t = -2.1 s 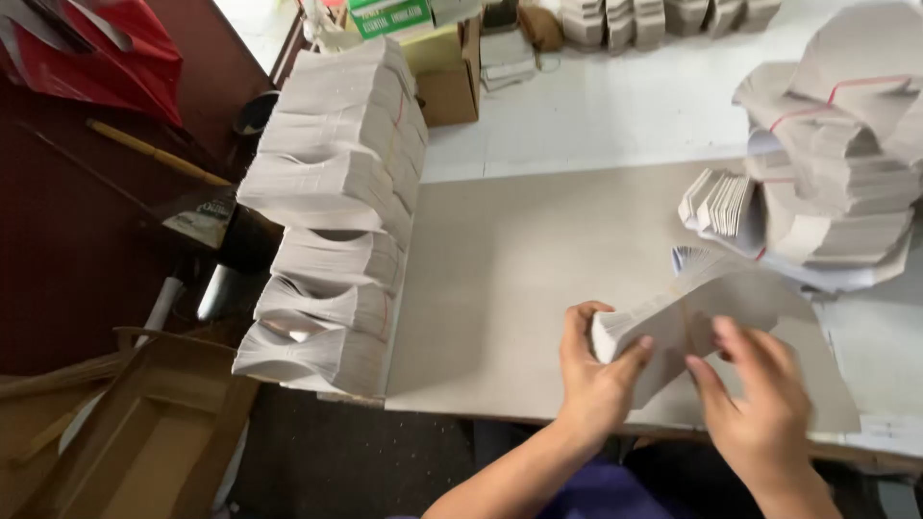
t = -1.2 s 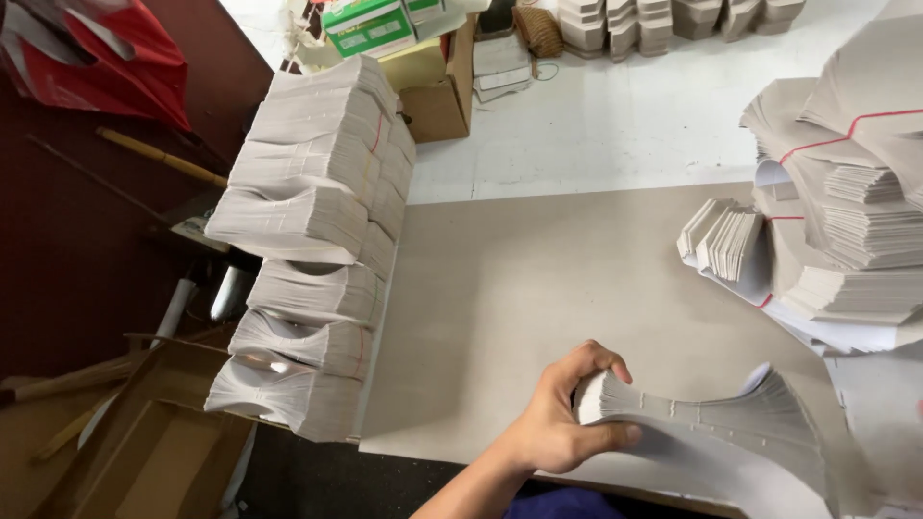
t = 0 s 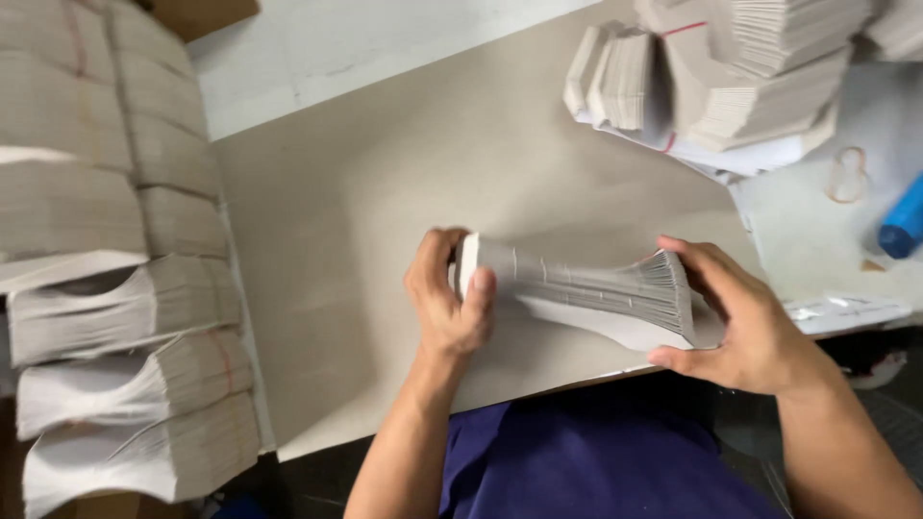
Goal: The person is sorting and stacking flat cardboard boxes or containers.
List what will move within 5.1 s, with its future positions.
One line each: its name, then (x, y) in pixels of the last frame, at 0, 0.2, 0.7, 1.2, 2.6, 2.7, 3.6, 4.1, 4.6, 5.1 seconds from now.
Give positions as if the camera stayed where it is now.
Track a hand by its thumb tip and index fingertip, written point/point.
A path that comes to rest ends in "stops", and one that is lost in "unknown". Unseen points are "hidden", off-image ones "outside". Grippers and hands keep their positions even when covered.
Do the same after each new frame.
thick stack of flat cardboard boxes: (577, 293) (547, 282) (559, 220) (575, 262) stops
small stack of flat cardboard boxes: hidden hidden hidden (454, 321) (556, 412) (541, 417) (471, 397) (535, 407) (477, 395) (482, 394)
left hand: (488, 263)/(466, 238) (444, 243)/(444, 205) (491, 311)/(466, 286) (426, 424)/(493, 284) (543, 448)/(593, 382) (555, 478)/(601, 409) (478, 424)/(514, 329) (540, 448)/(585, 368) (466, 413)/(518, 308) (483, 434)/(520, 335)
right hand: (654, 354)/(665, 241) (660, 319)/(687, 224) (615, 308)/(584, 262) (536, 445)/(529, 432) (563, 236)/(556, 230) (576, 242)/(557, 208) (610, 301)/(590, 273) (575, 277)/(568, 256) (609, 402)/(577, 398) (603, 290)/(572, 255)

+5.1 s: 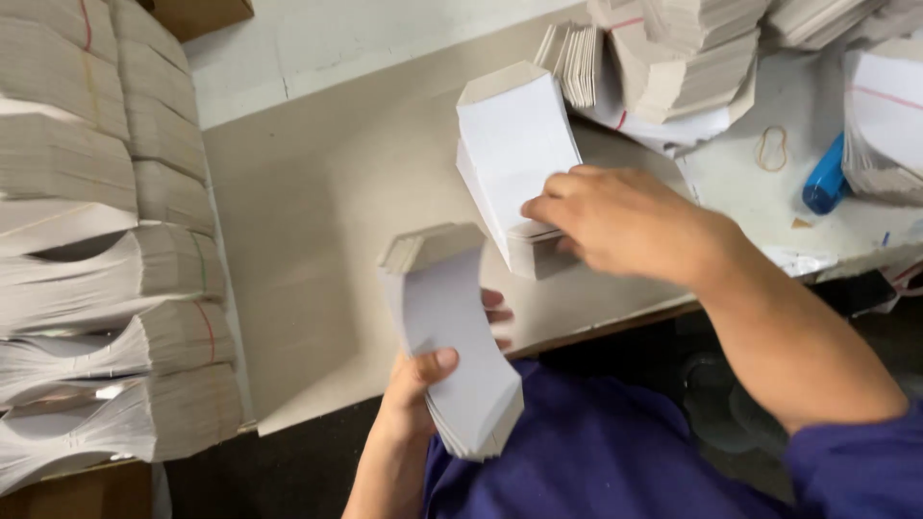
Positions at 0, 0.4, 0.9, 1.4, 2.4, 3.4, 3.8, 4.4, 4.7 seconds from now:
small stack of flat cardboard boxes: (451, 339) (473, 319) (445, 344) (488, 352) (496, 357) (450, 296) (407, 287) (424, 294) (414, 288)
left hand: (452, 364)/(486, 292) (441, 338)/(505, 264) (443, 360)/(476, 285) (488, 385)/(530, 310) (487, 364)/(517, 300) (431, 324)/(487, 258) (364, 311)/(425, 223) (366, 304)/(462, 238) (356, 305)/(437, 225)
right hand: (559, 246)/(531, 213) (562, 433)/(530, 397) (566, 258)/(541, 241) (537, 254)/(540, 226) (519, 265)/(472, 226) (534, 383)/(527, 383) (521, 342)/(486, 313) (510, 341)/(487, 307) (513, 371)/(483, 339)

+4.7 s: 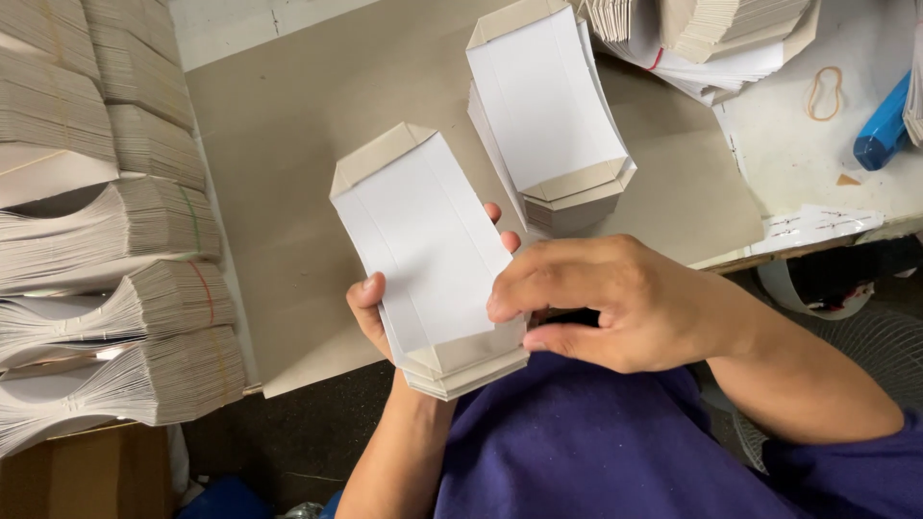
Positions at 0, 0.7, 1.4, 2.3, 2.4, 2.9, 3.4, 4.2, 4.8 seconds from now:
small stack of flat cardboard boxes: (428, 259) (334, 332) (457, 313) (480, 329) (466, 331) (331, 255) (288, 280) stops
single flat cardboard box: (423, 242) (281, 104) (281, 104) (281, 104) (281, 104) (281, 104) (341, 68) (320, 87) (525, 62)
left hand: (368, 276)/(455, 193) (313, 348)/(377, 257) (444, 333)/(513, 254) (465, 344)/(517, 275) (469, 370)/(526, 285) (369, 266)/(309, 206) (348, 183)/(347, 176) (416, 232)/(420, 216) (441, 221)/(418, 236)
right hand: (532, 350)/(500, 315) (491, 150)/(444, 107) (522, 318)/(501, 270) (525, 242)/(528, 228) (534, 230)/(530, 210) (529, 238)/(539, 219) (514, 193)/(510, 161) (494, 218)/(471, 199) (488, 244)/(478, 220)

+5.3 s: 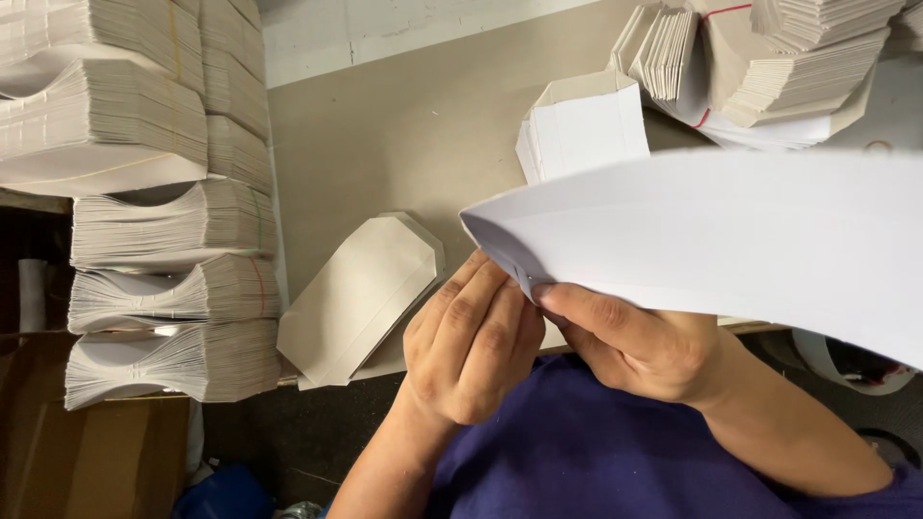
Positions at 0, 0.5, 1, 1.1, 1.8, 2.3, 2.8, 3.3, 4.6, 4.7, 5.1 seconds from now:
single flat cardboard box: (707, 238) (684, 122) (719, 307) (706, 242) (576, 133) (441, 132) (379, 159) (375, 61) stops
small stack of flat cardboard boxes: hidden hidden hidden hidden hidden hidden (655, 169) (738, 204) (519, 339) stops
left hand: (524, 275)/(514, 273) (526, 292)/(518, 290) (519, 259)/(536, 257) (525, 259)/(545, 261) (485, 251)/(507, 263) (398, 199)/(379, 166) (382, 188)/(359, 129) (385, 129)/(321, 67) (502, 343)/(574, 311) (499, 335)/(575, 310) (525, 351)/(554, 319)
right hand: (545, 299)/(540, 291) (566, 273)/(567, 269) (567, 277)/(564, 261) (574, 263)/(580, 256) (605, 254)/(604, 223) (628, 256)/(605, 233) (663, 295)/(661, 280) (694, 314)/(736, 327) (564, 262)/(547, 215) (573, 277)/(541, 217) (563, 250)/(552, 206)

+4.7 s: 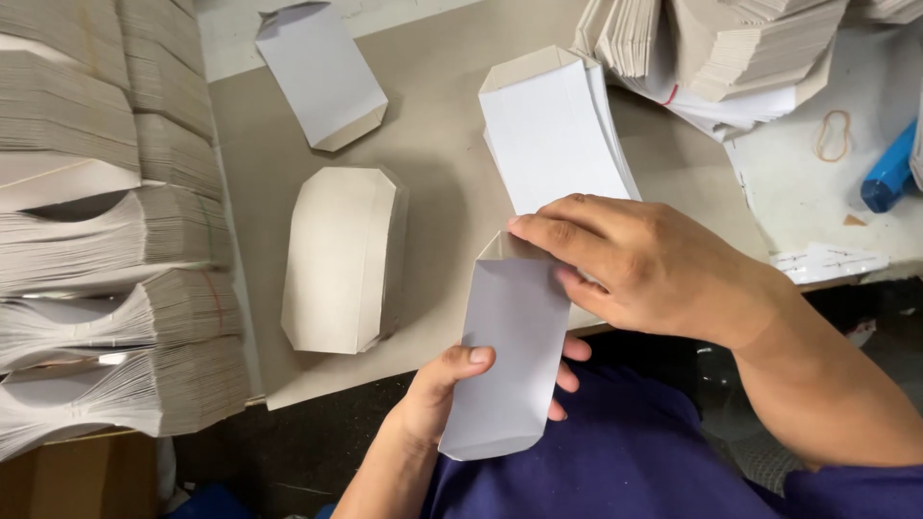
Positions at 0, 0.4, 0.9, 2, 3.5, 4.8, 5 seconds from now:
small stack of flat cardboard boxes: (505, 350) (499, 346) (475, 296) (482, 360) (534, 351) (448, 362) (432, 358)
single flat cardboard box: hidden hidden hidden hidden (558, 343) (354, 43) (337, 51)
left hand: (482, 351)/(557, 315) (509, 363)/(537, 324) (438, 315)/(507, 255) (484, 399)/(526, 333) (565, 434)/(561, 291) (446, 379)/(477, 308) (438, 381)/(474, 310)
right hand: (553, 285)/(517, 228) (541, 259)/(527, 215) (571, 380)/(558, 387) (585, 258)/(571, 215) (582, 318)/(608, 254) outside (448, 36)/(463, 8)

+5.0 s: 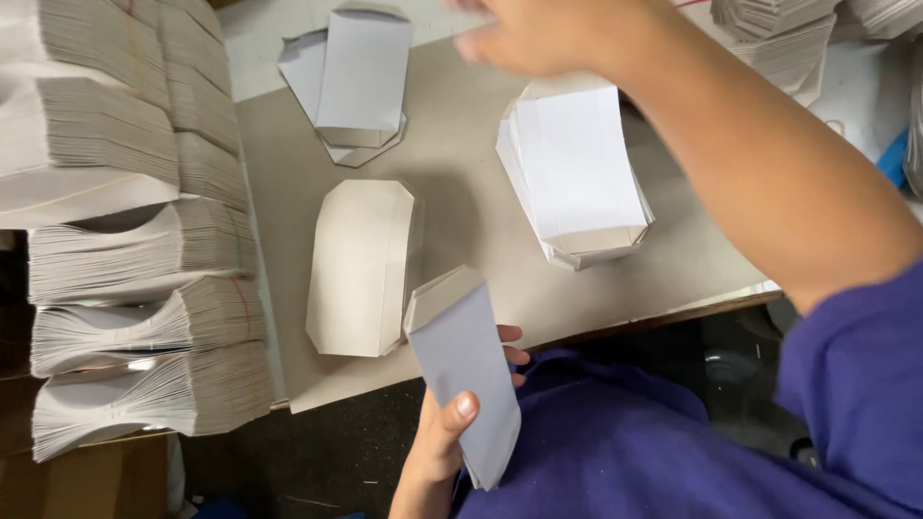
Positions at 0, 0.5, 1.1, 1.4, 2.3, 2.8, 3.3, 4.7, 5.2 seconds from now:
small stack of flat cardboard boxes: (464, 375) (488, 340) (548, 381) (554, 388) (503, 329) (478, 327) (539, 357) (547, 355) (496, 341)
left hand: (475, 397)/(502, 328) (494, 346)/(523, 296) (548, 424)/(578, 355) (569, 438)/(584, 359) (497, 336)/(526, 271) (494, 345)/(504, 261) (550, 390)/(576, 311) (519, 353)/(565, 300) (491, 348)/(519, 279)
right hand: (483, 70)/(497, 44) (598, 349)/(581, 344) (590, 293)/(558, 259) (588, 286)/(588, 255) (620, 318)/(609, 305) (578, 420)/(588, 413) (586, 276)/(577, 228) (598, 366)/(589, 333) (624, 316)/(608, 310)

